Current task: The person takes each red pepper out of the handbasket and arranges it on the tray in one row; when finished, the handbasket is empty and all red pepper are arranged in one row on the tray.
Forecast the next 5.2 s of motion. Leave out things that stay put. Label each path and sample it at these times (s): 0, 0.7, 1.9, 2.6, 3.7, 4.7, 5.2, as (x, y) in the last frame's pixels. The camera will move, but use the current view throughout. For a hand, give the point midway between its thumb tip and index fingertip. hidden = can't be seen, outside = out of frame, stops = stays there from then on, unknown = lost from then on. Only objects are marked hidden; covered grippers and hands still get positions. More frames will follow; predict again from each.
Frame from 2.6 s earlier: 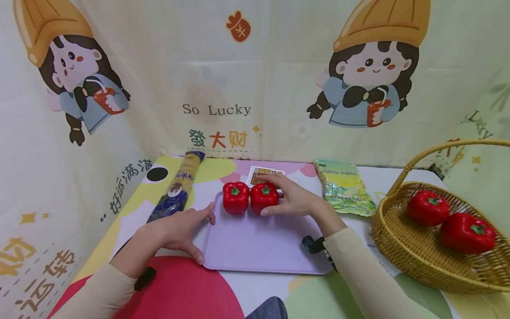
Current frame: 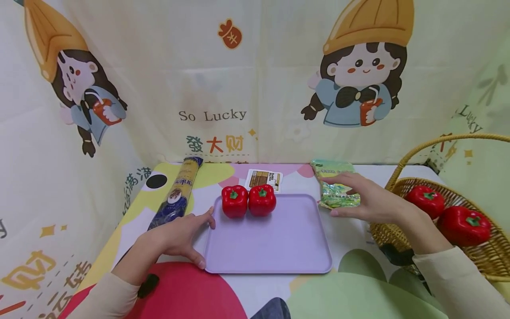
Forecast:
red bell pepper: (425, 201) (425, 201) (425, 201) (425, 201) (425, 201) (416, 200) (412, 200)
right hand: (328, 198) (347, 201) (385, 203) (404, 190) (417, 188) (420, 197) (416, 199)

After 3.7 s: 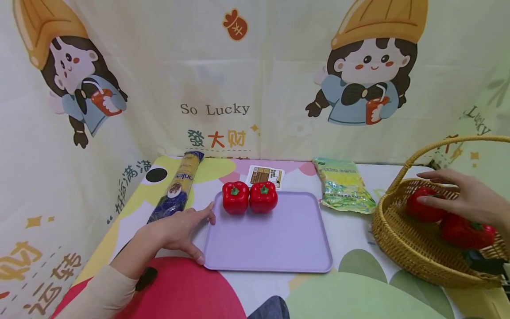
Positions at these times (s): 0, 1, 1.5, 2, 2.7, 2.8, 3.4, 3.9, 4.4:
red bell pepper: (426, 205) (424, 203) (421, 203) (421, 195) (416, 193) (416, 193) (413, 189) (400, 189) (384, 184)
right hand: (423, 190) (425, 199) (421, 201) (418, 193) (415, 190) (415, 191) (415, 188) (400, 191) (381, 186)

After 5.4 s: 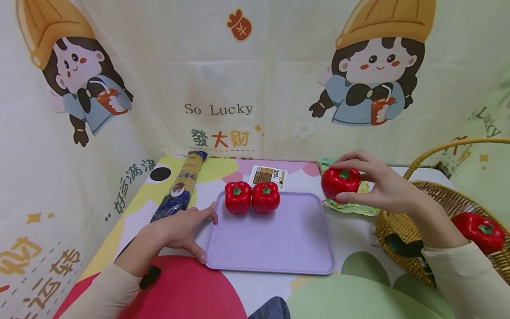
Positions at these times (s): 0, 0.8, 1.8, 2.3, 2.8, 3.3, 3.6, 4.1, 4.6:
red bell pepper: (340, 183) (312, 190) (297, 200) (294, 200) (293, 198) (293, 197) (292, 197) (291, 203) (292, 201)
right hand: (339, 185) (310, 194) (295, 205) (293, 203) (291, 200) stops

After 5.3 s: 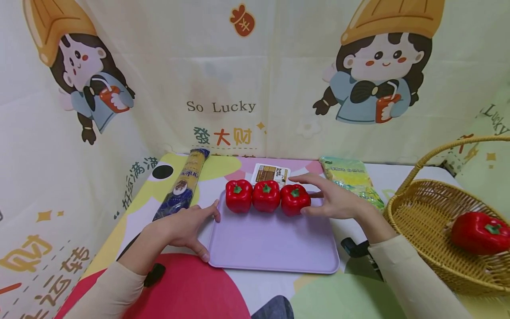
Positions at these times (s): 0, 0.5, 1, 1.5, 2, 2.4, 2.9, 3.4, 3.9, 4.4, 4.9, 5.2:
right hand: (296, 198) (309, 196) (321, 197) (338, 196) (354, 198) (368, 196) (382, 195) (396, 199) (408, 203) (427, 203) (443, 206) (448, 210)

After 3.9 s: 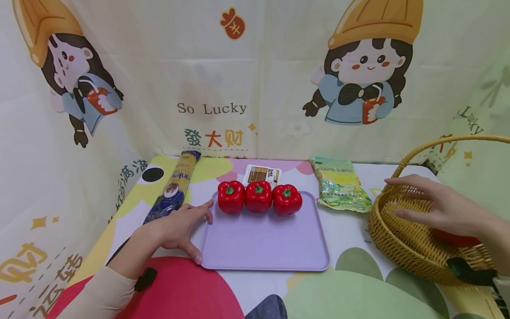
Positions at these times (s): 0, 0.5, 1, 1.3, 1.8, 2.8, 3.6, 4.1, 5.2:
red bell pepper: (456, 236) (456, 236) (456, 236) (456, 236) (456, 224) (438, 219) (425, 212) (416, 209) (375, 207)
right hand: (394, 199) (411, 199) (426, 202) (430, 205) (433, 208) (432, 214) (419, 205) (411, 202) (374, 206)

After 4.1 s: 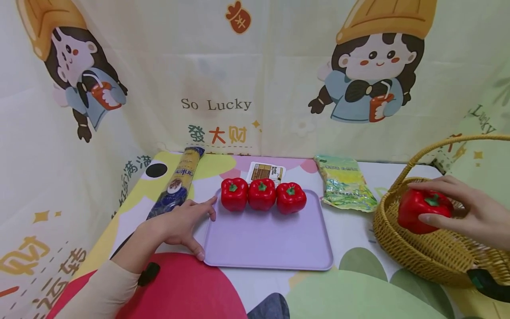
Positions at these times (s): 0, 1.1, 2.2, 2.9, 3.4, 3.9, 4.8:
red bell pepper: (424, 211) (381, 207) (340, 203) (326, 204) (322, 203) stops
right hand: (419, 203) (380, 207) (336, 205) (322, 208) (317, 205) (316, 204) unknown

